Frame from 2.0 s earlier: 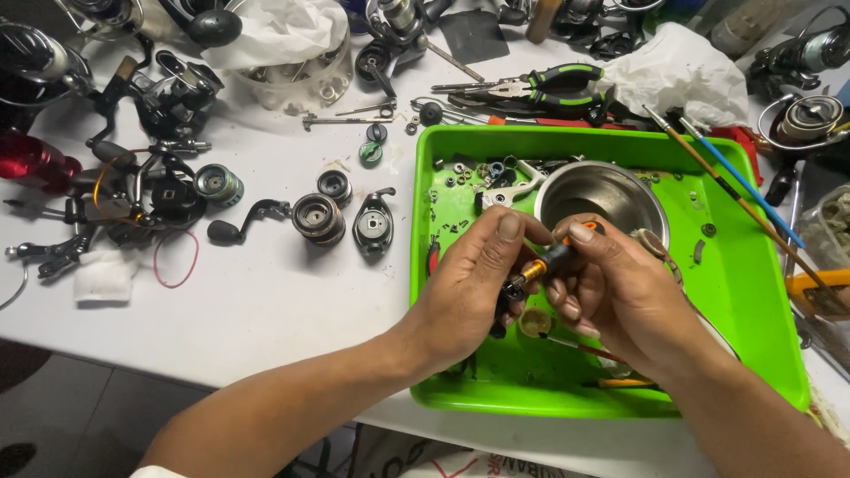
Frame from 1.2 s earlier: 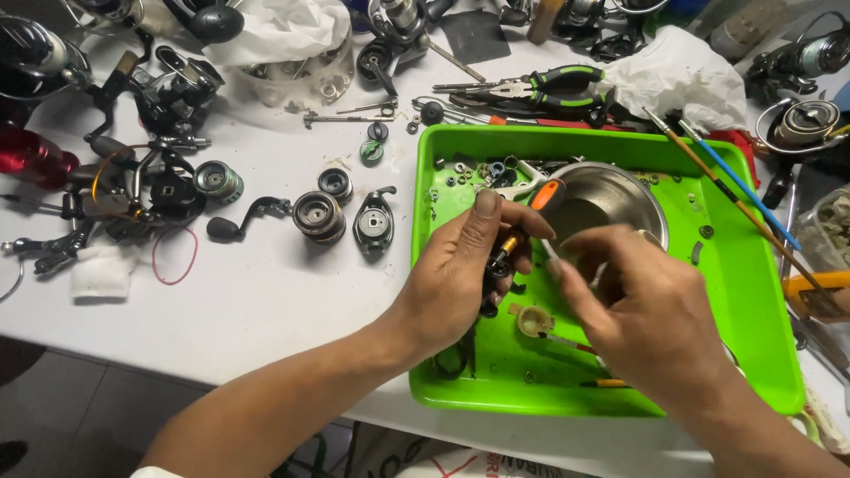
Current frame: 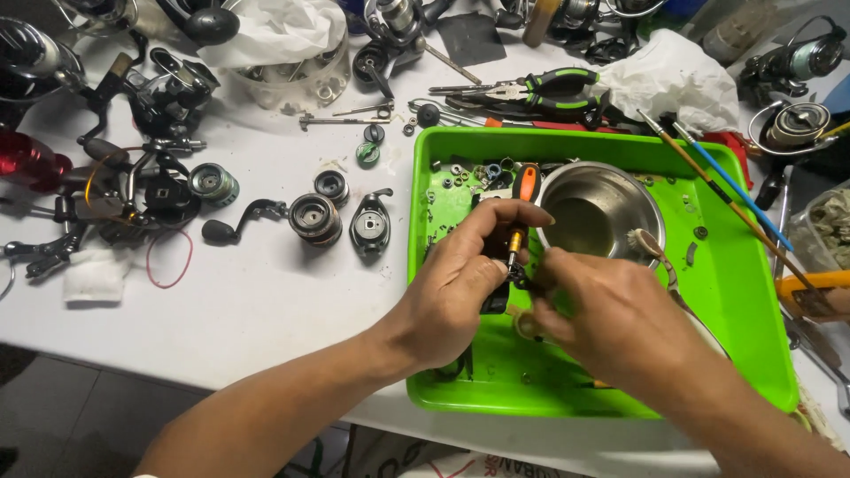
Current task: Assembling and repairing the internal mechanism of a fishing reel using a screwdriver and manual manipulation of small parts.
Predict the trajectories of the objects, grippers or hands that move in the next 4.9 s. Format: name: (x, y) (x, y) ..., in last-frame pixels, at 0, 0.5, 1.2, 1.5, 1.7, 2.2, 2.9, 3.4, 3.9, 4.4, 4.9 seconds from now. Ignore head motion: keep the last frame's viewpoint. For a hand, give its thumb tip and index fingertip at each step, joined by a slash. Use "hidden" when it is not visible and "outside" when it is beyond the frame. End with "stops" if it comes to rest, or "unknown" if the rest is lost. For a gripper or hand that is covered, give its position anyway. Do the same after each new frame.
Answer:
orange and black screwdriver: (522, 212) (522, 212) (522, 215) (524, 222) (527, 227) stops
black reel rotor: (495, 289) (500, 296) (502, 300) (505, 304) stops
small black bail arm piece: (525, 281) (572, 284) (544, 268) (550, 268) (547, 266) (539, 274) (540, 276) (547, 268) stops
left hand: (499, 267)/(545, 225) (505, 268)/(544, 220) (506, 266)/(544, 220) (513, 266)/(546, 224) stops
right hand: (537, 310)/(549, 287) (582, 288)/(583, 289) (561, 261)/(572, 298) (567, 269)/(559, 265) (566, 269)/(556, 256) (555, 274)/(547, 261) (543, 289)/(545, 280) (558, 269)/(550, 264) stops

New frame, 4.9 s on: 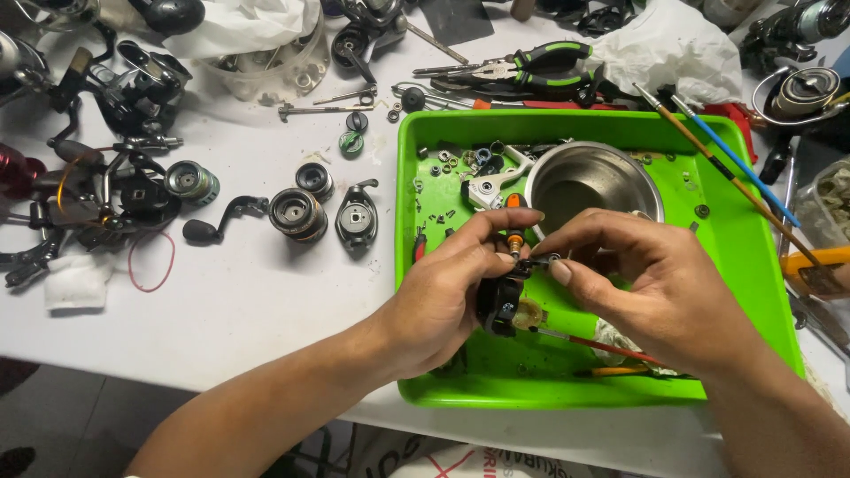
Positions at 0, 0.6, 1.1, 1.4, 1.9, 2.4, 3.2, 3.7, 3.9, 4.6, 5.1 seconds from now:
orange and black screwdriver: (514, 222) (512, 226) (513, 233) (511, 235) (512, 232) (511, 230) (503, 199) (506, 188) (510, 189) (507, 194) (515, 193)
black reel rotor: (498, 303) (499, 297) (502, 301) (501, 301) (501, 301) (500, 300) (500, 303) (502, 280) stops
small black bail arm piece: (537, 262) (527, 255) (525, 257) (525, 255) (532, 257) (533, 261) (538, 274) (538, 281) (540, 284) (540, 283) (580, 260)
left hand: (506, 258)/(539, 221) (496, 253)/(534, 216) (499, 258)/(534, 222) (500, 257)/(535, 221) (497, 258)/(535, 220) (496, 257)/(534, 219) (505, 263)/(528, 203) (519, 291)/(531, 203) (522, 293)/(535, 207) (518, 290)/(529, 202) (522, 291)/(541, 207)
right hand: (549, 267)/(535, 259) (547, 256)/(537, 247) (546, 251)/(531, 249) (547, 255)/(529, 242) (552, 261)/(528, 243) (548, 268)/(527, 249) (543, 293)/(531, 269) (554, 302)/(543, 282) (552, 306)/(539, 276) (555, 297)/(539, 276) (595, 265)/(577, 249)

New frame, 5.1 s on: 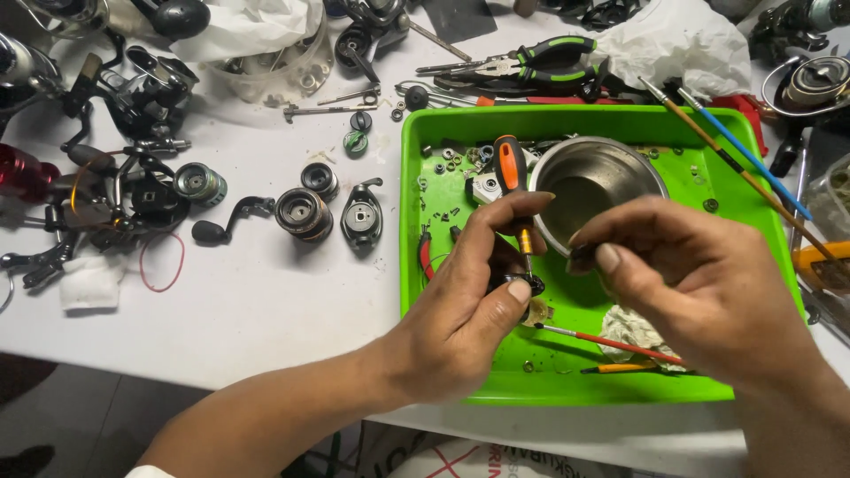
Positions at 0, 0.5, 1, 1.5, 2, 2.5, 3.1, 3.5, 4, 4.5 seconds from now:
orange and black screwdriver: (515, 189) (537, 194) (531, 199) (527, 217) (525, 228) (524, 227) (536, 218) (579, 255) (594, 245) (589, 249)
black reel rotor: (507, 280) (518, 299) (514, 308) (507, 315) (507, 315) (507, 316) (513, 327) (515, 361) (522, 367) (496, 330)
small black bail arm piece: (582, 255) (607, 244) (582, 265) (544, 277) (541, 272) (539, 277) (540, 304) (548, 346) (560, 358) hidden
left hand: (522, 285)/(542, 202) (529, 302)/(560, 234) (524, 293)/(547, 228) (515, 278)/(545, 229) (512, 269)/(538, 231) (511, 272)/(538, 228) (523, 295)/(557, 230) (545, 328)/(595, 277) (555, 344)/(594, 246) (529, 313)/(552, 227)
right hand: (597, 260)/(579, 243) (624, 241)/(605, 234) (604, 271)/(586, 254) (559, 294)/(556, 275) (554, 285)/(542, 267) (550, 289)/(540, 273) (622, 250)/(604, 233) (596, 266)/(583, 217) (596, 257)/(602, 218) (594, 250)/(597, 214)

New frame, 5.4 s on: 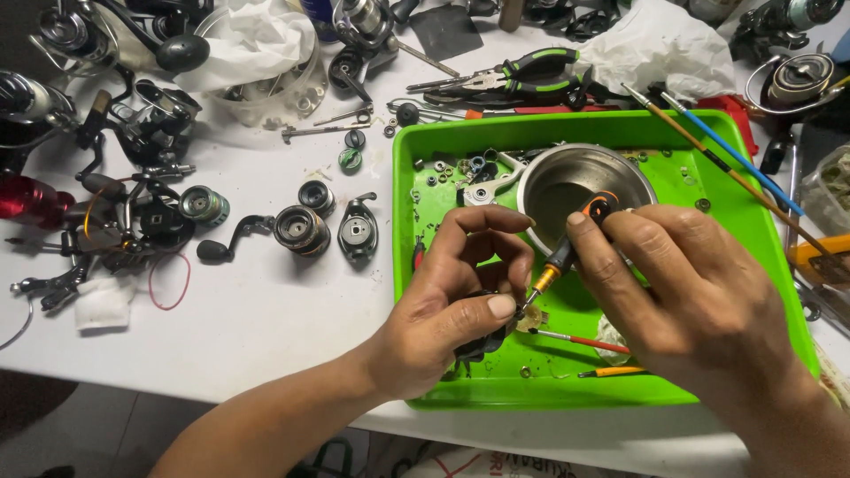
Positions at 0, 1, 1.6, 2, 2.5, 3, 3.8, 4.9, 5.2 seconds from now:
orange and black screwdriver: (564, 251) (566, 249) (586, 237) (507, 258) (493, 287) (493, 287) hidden hidden hidden
black reel rotor: (481, 332) (484, 328) (458, 309) (392, 279) (428, 300) (464, 319) (547, 312) (560, 336) (558, 326)
small black bail arm piece: hidden hidden (486, 283) (404, 247) (446, 273) (495, 311) (657, 277) (602, 294) (601, 281)
left hand: (507, 303)/(523, 228) (507, 300)/(521, 228) (465, 282)/(483, 205) (374, 256)/(384, 169) (420, 283)/(429, 183) (476, 323)/(465, 172) (542, 346)/(538, 252) (551, 364)/(581, 289) (553, 360)/(567, 283)
right hand: (597, 239)/(579, 219) (604, 237)/(584, 219) (589, 242)/(603, 211) (511, 281)/(543, 264) (499, 290)/(514, 254) (490, 330)/(483, 292) (633, 296)/(621, 261) (632, 303)/(619, 276) (631, 294)/(615, 267)

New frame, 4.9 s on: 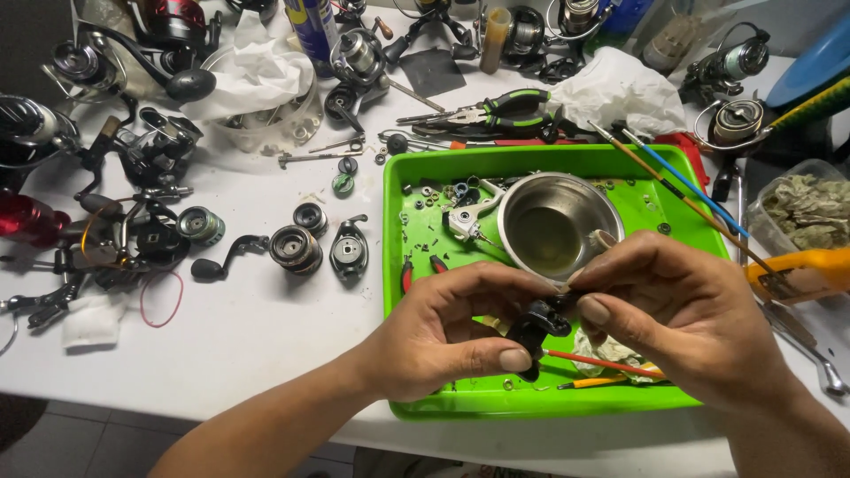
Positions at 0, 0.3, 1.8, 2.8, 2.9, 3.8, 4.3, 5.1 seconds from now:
black reel rotor: (530, 335) (528, 327) (525, 323) (523, 327) (524, 327) (522, 323) (524, 318) (521, 311)
left hand: (523, 359)/(548, 295) (524, 356)/(536, 290) (526, 376)/(523, 287) (526, 378)/(526, 290) (527, 376)/(526, 289) (532, 371)/(525, 288) (534, 365)/(527, 285) (531, 353)/(526, 279)
right hand: (592, 308)/(581, 284) (591, 300)/(577, 276) (580, 307)/(565, 291) (583, 318)/(574, 297) stops

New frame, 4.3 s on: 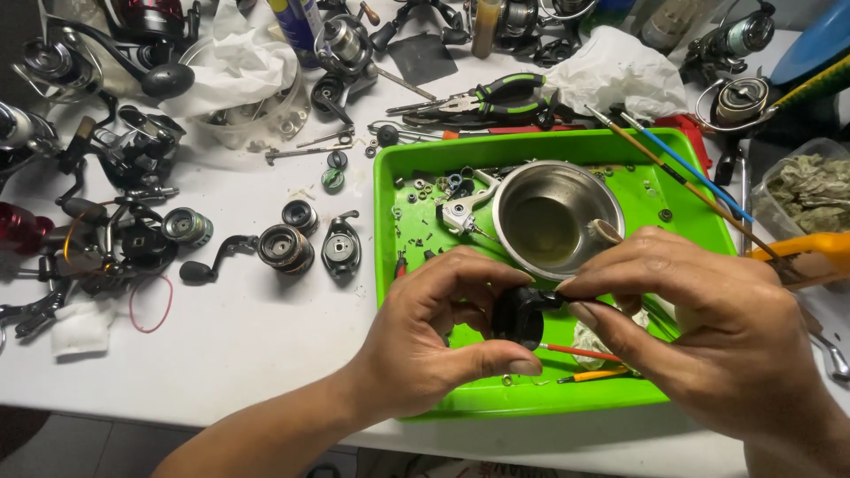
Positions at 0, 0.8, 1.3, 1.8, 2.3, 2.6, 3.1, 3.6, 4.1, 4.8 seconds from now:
black reel rotor: (518, 317) (515, 310) (514, 311) (505, 308) (517, 310) (515, 307) (531, 331) (533, 343) (533, 343) (529, 335)
small black bail arm piece: (555, 300) (551, 297) (547, 297) (529, 285) (548, 298) (581, 267) (568, 281) (546, 281) (544, 278) (550, 270)
left hand: (529, 367)/(521, 283) (525, 354)/(520, 276) (529, 355)/(518, 275) (530, 337)/(505, 283) (532, 355)/(524, 284) (529, 346)/(522, 278) (535, 363)/(537, 305) (539, 374)/(561, 307) (533, 385)/(557, 300) (527, 376)/(553, 291)
right hand: (581, 311)/(574, 291) (577, 312)/(571, 290) (570, 321)/(565, 301) (541, 316)/(542, 306) (591, 310)/(561, 298) (611, 283)/(603, 258) (597, 293)/(584, 255) (582, 291)/(594, 244) (576, 285)/(592, 246) (573, 271)/(579, 235)

